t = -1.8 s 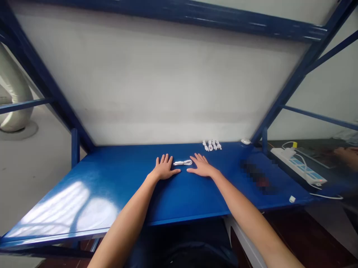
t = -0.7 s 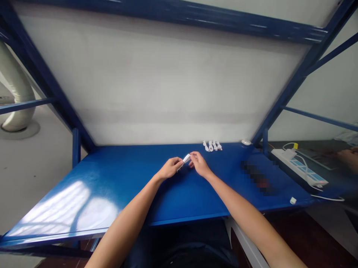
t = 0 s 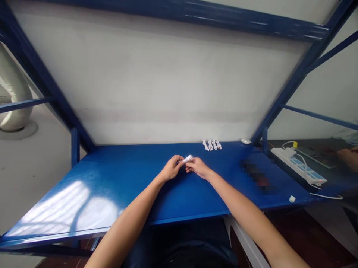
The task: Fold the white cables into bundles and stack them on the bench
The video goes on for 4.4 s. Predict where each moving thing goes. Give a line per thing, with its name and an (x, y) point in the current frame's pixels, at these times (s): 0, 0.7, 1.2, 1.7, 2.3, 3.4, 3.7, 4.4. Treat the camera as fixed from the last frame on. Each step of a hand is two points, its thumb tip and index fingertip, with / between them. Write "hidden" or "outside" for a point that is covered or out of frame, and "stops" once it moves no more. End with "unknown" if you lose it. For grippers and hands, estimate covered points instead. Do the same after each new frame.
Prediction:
white bundled cable: (186, 160) (182, 160) (183, 158) (185, 158) (186, 159) (181, 161) (182, 161) (155, 153)
left hand: (184, 161)/(185, 162) (183, 158)/(183, 163) (184, 156)/(183, 161) (185, 159)/(184, 162) (186, 161)/(185, 163) (184, 162)/(180, 164) (185, 162)/(181, 166) (155, 160)/(155, 156)
right hand: (184, 164)/(184, 164) (185, 162)/(184, 164) (185, 161)/(185, 161) (185, 163)/(185, 162) (186, 163)/(186, 162) (186, 163)/(184, 164) (186, 163)/(185, 165) (230, 152)/(229, 152)

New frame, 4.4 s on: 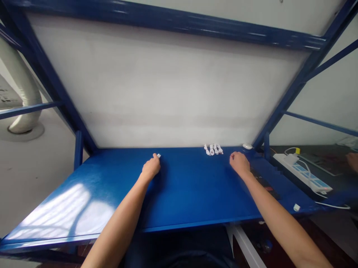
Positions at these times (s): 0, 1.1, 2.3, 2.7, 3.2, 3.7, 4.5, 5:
white bundled cable: (157, 157) (135, 160) stops
white bundled cable: (207, 150) (184, 156) (184, 164) (183, 164) (186, 168) (183, 166) (185, 164) (188, 170)
left hand: (156, 164)/(157, 160) (181, 156)/(183, 158) (186, 164)/(186, 167) (186, 162)/(185, 168) (188, 168)/(188, 171) (185, 163)/(183, 168) (187, 164)/(183, 168) (187, 170)/(185, 170)
right hand: (232, 157)/(230, 158) (188, 160)/(187, 159) (188, 165)/(188, 166) (187, 166)/(185, 166) (188, 171)/(188, 171) (184, 169)/(185, 170) (186, 168)/(189, 169) (192, 165)/(195, 165)

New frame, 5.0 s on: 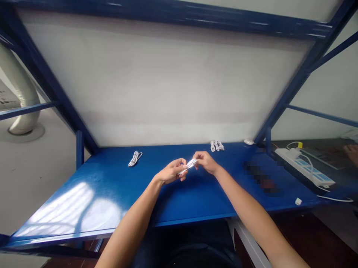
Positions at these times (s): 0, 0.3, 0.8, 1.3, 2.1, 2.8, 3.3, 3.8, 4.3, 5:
white bundled cable: (188, 166) (181, 165) (151, 155) (141, 153) (139, 156) stops
white bundled cable: (213, 147) (213, 147) (213, 147) (208, 147) (181, 160) (182, 164) (183, 164) (184, 161) (180, 162) (158, 155)
left hand: (188, 167)/(186, 167) (180, 166)/(178, 167) (152, 158)/(148, 154) (143, 155)/(145, 152) (184, 157)/(185, 162) (187, 162)/(182, 170) (187, 161)/(184, 168) (186, 159)/(186, 165) (184, 157)/(182, 164) (154, 161)/(156, 160)
right hand: (193, 161)/(195, 162) (218, 151)/(219, 152) (224, 153)/(224, 151) (207, 151)/(207, 149) (186, 159)/(186, 162) (188, 161)/(188, 163) (186, 160)/(187, 163) (187, 160)/(188, 162) (187, 162)/(186, 167) (235, 146)/(234, 149)

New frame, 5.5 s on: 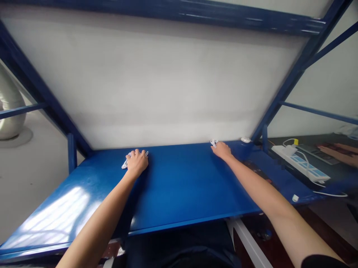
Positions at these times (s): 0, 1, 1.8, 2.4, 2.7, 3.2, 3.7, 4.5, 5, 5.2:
white bundled cable: (145, 155) (139, 159) stops
white bundled cable: (213, 143) (175, 158) (179, 159) (180, 161) (180, 162) (180, 163) (180, 162) (180, 160) (183, 161) (184, 162)
left hand: (146, 156)/(143, 154) (180, 159)/(180, 163) (181, 159)/(182, 162) (182, 161)/(180, 167) (182, 161)/(183, 167) (182, 160)/(183, 165) (182, 161)/(181, 166) (183, 160)/(183, 164) (183, 164)/(185, 164) (185, 165)/(188, 165)
right hand: (212, 147)/(215, 147) (181, 163)/(180, 164) (185, 161)/(184, 163) (185, 162)/(184, 165) (186, 164)/(183, 164) (186, 162)/(181, 163) (185, 162)/(182, 163) (184, 163)/(182, 163) (183, 166)/(182, 168) (185, 168)/(185, 169)

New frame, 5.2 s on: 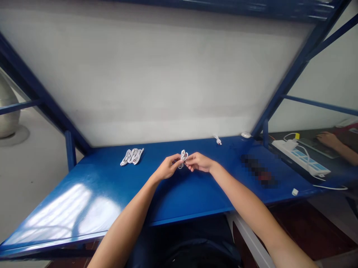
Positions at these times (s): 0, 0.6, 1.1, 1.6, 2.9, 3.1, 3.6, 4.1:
left hand: (184, 161)/(187, 161) (182, 159)/(180, 164) (181, 158)/(181, 162) (183, 161)/(178, 167) (180, 160)/(176, 167) (181, 159)/(177, 166) (180, 159)/(177, 164) (180, 155)/(177, 161)

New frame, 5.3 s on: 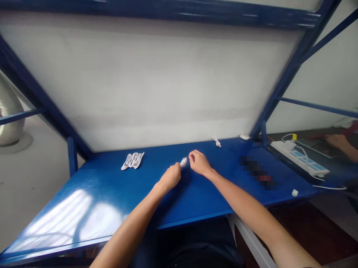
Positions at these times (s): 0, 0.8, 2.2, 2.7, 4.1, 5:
white bundled cable: (182, 163) (146, 155) (141, 159) stops
white bundled cable: (217, 142) (217, 142) (177, 160) (177, 159) (180, 160) (154, 155)
left hand: (179, 168)/(180, 171) (149, 161)/(147, 160) (180, 159)/(181, 163) (180, 158)/(180, 163) (180, 162)/(179, 165) (154, 160)/(152, 159)
right hand: (191, 157)/(189, 159) (222, 146)/(225, 145) (184, 160)/(178, 156) (182, 160)/(181, 162) (185, 157)/(183, 159) (224, 148)/(226, 147)

